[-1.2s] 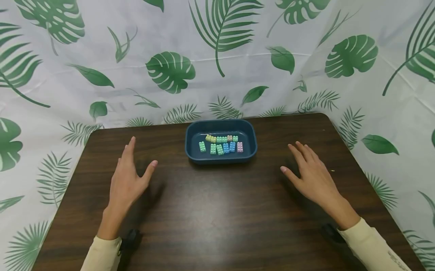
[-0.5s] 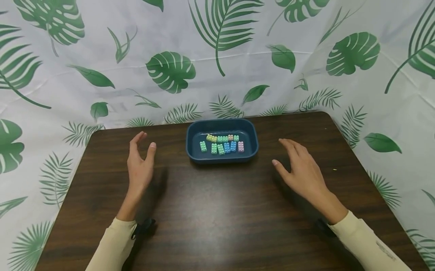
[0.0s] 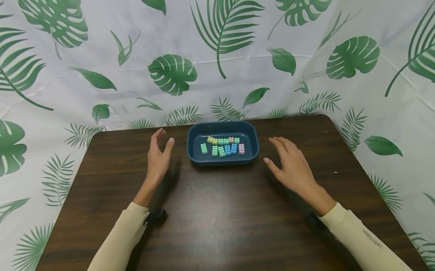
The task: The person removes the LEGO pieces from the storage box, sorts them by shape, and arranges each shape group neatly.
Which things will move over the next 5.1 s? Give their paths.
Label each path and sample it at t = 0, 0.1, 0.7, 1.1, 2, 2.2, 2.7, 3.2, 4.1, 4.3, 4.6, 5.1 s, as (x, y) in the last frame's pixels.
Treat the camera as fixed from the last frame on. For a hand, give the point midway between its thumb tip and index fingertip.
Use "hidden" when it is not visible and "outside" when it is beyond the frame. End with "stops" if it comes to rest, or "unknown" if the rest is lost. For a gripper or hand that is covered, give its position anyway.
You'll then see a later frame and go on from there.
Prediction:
pink LEGO brick: (241, 148) (241, 148) (241, 148) (241, 148) (241, 148) (241, 149) (241, 147) (233, 144) (206, 184) (206, 187) stops
left hand: (169, 133) (170, 132) (185, 126) (192, 128) stops
right hand: (269, 149) (267, 148) (251, 139) (245, 137) (240, 148) (240, 149) (240, 150) (234, 145) (207, 185) (207, 188) stops

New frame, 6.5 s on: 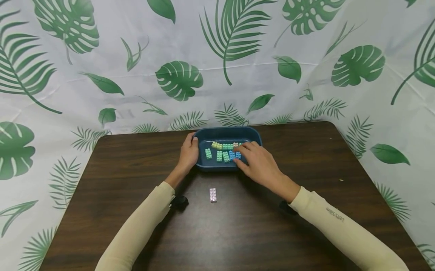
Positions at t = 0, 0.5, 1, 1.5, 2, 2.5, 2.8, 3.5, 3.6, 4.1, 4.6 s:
blue LEGO brick: (238, 155) (238, 155) (238, 153) (239, 153) (238, 148) (222, 166) (222, 182) (224, 193) stops
right hand: (236, 156) (236, 149) (237, 151) (237, 152) (237, 147) (222, 165) (222, 183) (223, 193) (223, 194) (222, 194) (221, 177)

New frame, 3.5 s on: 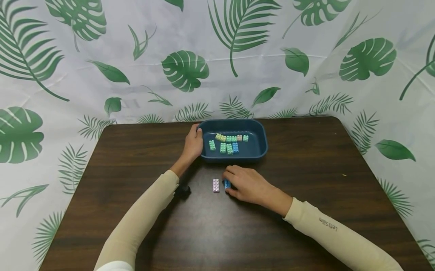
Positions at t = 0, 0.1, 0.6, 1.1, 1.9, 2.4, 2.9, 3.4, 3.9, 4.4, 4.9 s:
blue LEGO brick: (235, 148) (235, 148) (235, 148) (235, 148) (235, 148) (234, 147) (234, 147) (234, 147) (236, 142) (237, 149) (238, 172)
right hand: (227, 185) (226, 186) (225, 186) (225, 169) (234, 144) (234, 147) (234, 147) (234, 147) (236, 142) (236, 149) (237, 172)

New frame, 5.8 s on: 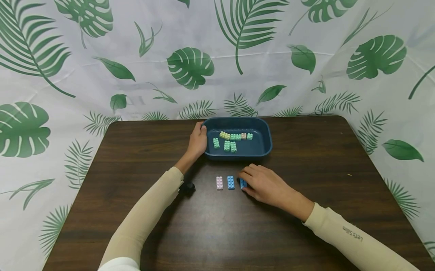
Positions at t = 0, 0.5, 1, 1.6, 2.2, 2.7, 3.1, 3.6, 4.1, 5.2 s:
green LEGO brick: (233, 147) (233, 147) (233, 147) (233, 147) (232, 147) (233, 146) (236, 144) (239, 144) (253, 149) (256, 182)
right hand: (242, 183) (240, 178) (230, 154) (233, 142) (232, 146) (233, 148) (235, 145) (239, 146) (253, 151) (256, 182)

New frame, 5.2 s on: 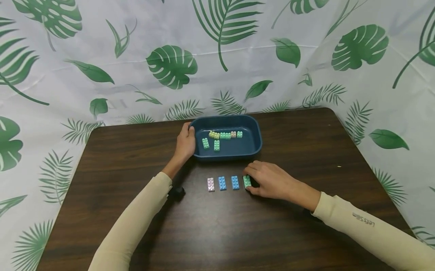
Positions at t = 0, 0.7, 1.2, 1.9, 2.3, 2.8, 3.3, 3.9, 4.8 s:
green LEGO brick: (217, 145) (217, 145) (217, 145) (217, 145) (217, 145) (216, 146) (216, 145) (216, 144) (236, 144)
right hand: (247, 181) (246, 182) (245, 173) (223, 139) (215, 138) (215, 144) (217, 146) (217, 147) (238, 146)

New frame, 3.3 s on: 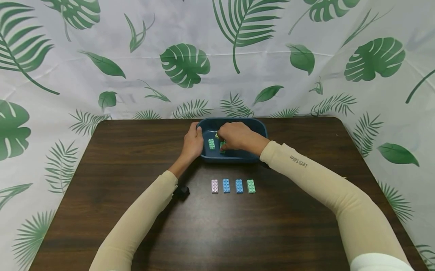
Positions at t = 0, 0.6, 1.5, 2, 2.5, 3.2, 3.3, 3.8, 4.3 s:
green LEGO brick: (223, 147) (223, 146) (245, 147) (261, 175) (264, 186) stops
right hand: (223, 148) (224, 149) (246, 150) (264, 177) (266, 187) (264, 186) (264, 185) (247, 161) (227, 137)

